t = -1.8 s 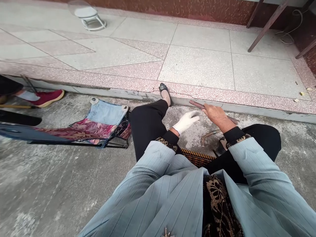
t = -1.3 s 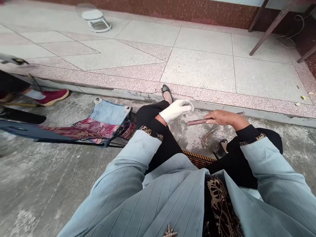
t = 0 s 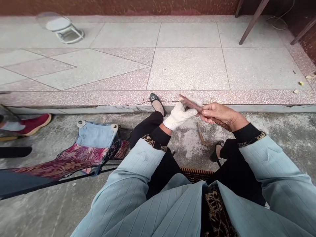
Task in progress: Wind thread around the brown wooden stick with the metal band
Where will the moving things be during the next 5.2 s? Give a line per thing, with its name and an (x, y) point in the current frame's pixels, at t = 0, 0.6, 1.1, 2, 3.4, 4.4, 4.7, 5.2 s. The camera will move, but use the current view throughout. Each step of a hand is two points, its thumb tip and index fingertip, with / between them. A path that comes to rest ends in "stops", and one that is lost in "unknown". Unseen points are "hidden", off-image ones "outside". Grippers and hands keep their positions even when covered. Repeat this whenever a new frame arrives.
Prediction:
brown wooden stick with metal band: (204, 112) (202, 107) (216, 107) (220, 115) (204, 114) (218, 125) (208, 120) (218, 125)
left hand: (198, 111)/(197, 107) (194, 103)/(194, 101) (198, 120)/(200, 122) (198, 125)/(199, 126) (191, 134)/(191, 135) (195, 135)/(195, 136) (196, 131)/(197, 135) (197, 135)/(196, 136)
right hand: (201, 113)/(202, 118) (197, 111)/(196, 102) (207, 107)/(207, 104) (209, 116)/(212, 115) (197, 114)/(198, 116) (207, 130)/(210, 132) (202, 123)/(201, 124) (207, 129)/(210, 129)

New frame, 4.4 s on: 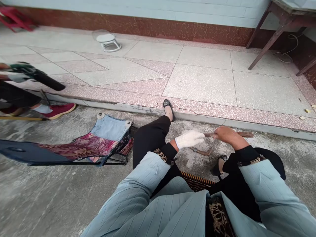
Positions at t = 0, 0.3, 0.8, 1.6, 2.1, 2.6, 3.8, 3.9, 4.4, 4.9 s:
brown wooden stick with metal band: (225, 135) (217, 127) (225, 135) (219, 126) (215, 143) (209, 133) (218, 147) (216, 150) (221, 127) (218, 129)
left hand: (203, 140)/(202, 142) (205, 137)/(204, 141) (205, 140)/(203, 142) (206, 141)/(204, 143) (200, 132)/(202, 132) (203, 135)/(202, 136) unknown
right hand: (214, 138)/(217, 140) (212, 129)/(209, 131) (214, 138)/(217, 138) (213, 124)/(216, 127) (209, 147)/(211, 148) (205, 135)/(205, 134) (213, 152)/(215, 152) (213, 156)/(215, 156) (217, 127)/(219, 129) (214, 133)/(215, 136)

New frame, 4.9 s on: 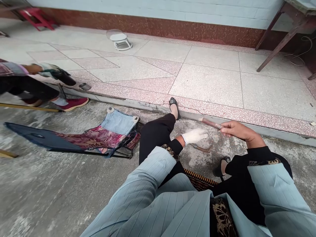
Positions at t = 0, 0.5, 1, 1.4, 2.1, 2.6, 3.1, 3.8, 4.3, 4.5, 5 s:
brown wooden stick with metal band: (224, 129) (228, 141) (222, 125) (220, 147) (232, 132) (227, 126) (232, 141) (236, 132) (229, 129) (232, 129) (232, 137)
left hand: (209, 136)/(207, 139) (207, 136)/(207, 137) (210, 139)/(209, 141) (208, 137)/(209, 137) (211, 142)/(210, 144) (213, 140)/(209, 144) (211, 137)/(209, 139) (213, 139)/(212, 141) (212, 137)/(209, 140) (215, 143)/(211, 147) (213, 138)/(211, 140)
right hand: (220, 132)/(220, 135) (221, 144)/(224, 145) (217, 125)/(218, 128) (219, 152)/(217, 152) (224, 133)/(226, 135) (222, 126)/(221, 130) (224, 148)/(225, 146) (226, 134)/(227, 135) (224, 131)/(221, 132) (223, 129)/(224, 130) (228, 141)/(221, 140)

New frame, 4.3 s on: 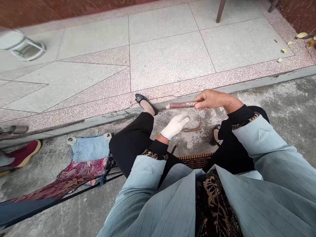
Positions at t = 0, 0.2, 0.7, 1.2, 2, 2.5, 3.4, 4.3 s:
brown wooden stick with metal band: (199, 104) (206, 101) (205, 111) (211, 109) (201, 108) (208, 116) (205, 124) (200, 110)
left hand: (189, 118)/(189, 122) (194, 123)/(193, 127) (189, 119)/(190, 121) (192, 123)/(191, 127) (193, 120)/(193, 124) (191, 121)/(190, 123) (193, 120)/(192, 125) (188, 119)/(189, 122)
right hand: (195, 108)/(194, 110) (197, 105)/(198, 105) (202, 117)/(196, 118) (205, 116)/(208, 115) (197, 113)/(198, 115) (202, 124)/(206, 122) (203, 129)/(203, 128) (198, 116)/(196, 118)

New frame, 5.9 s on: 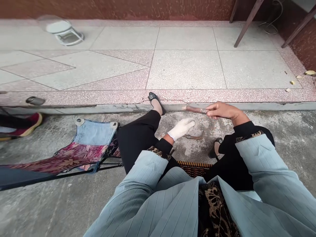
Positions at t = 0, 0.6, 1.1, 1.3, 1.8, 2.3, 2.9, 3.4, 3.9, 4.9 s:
brown wooden stick with metal band: (210, 113) (208, 134) (215, 110) (217, 120) (204, 116) (203, 131) (213, 130) (213, 114) (209, 110) (218, 122)
left hand: (195, 122)/(195, 127) (192, 122)/(192, 125) (199, 130)/(198, 134) (198, 130)/(197, 133) (199, 128)/(196, 133) (197, 126)/(196, 128) (197, 128)/(196, 131) (200, 129)/(198, 133) unknown
right hand: (207, 116)/(202, 116) (208, 138)/(206, 139) (208, 111)/(208, 112) (207, 126)/(210, 126) (200, 117)/(203, 120) (202, 137)/(204, 137) (207, 134)/(210, 134) (206, 116)/(209, 118) (205, 111)/(207, 115) (209, 124)/(211, 126)

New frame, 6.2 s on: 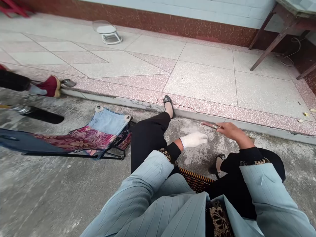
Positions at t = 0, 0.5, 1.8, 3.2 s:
brown wooden stick with metal band: (223, 129) (219, 129) (223, 119) (217, 112)
left hand: (208, 141)/(205, 144) (208, 136)/(206, 138) (208, 127)/(204, 131) (203, 120)/(201, 125)
right hand: (217, 130)/(213, 127) (215, 134)/(208, 129) (219, 117)/(217, 121) (212, 110)/(211, 112)

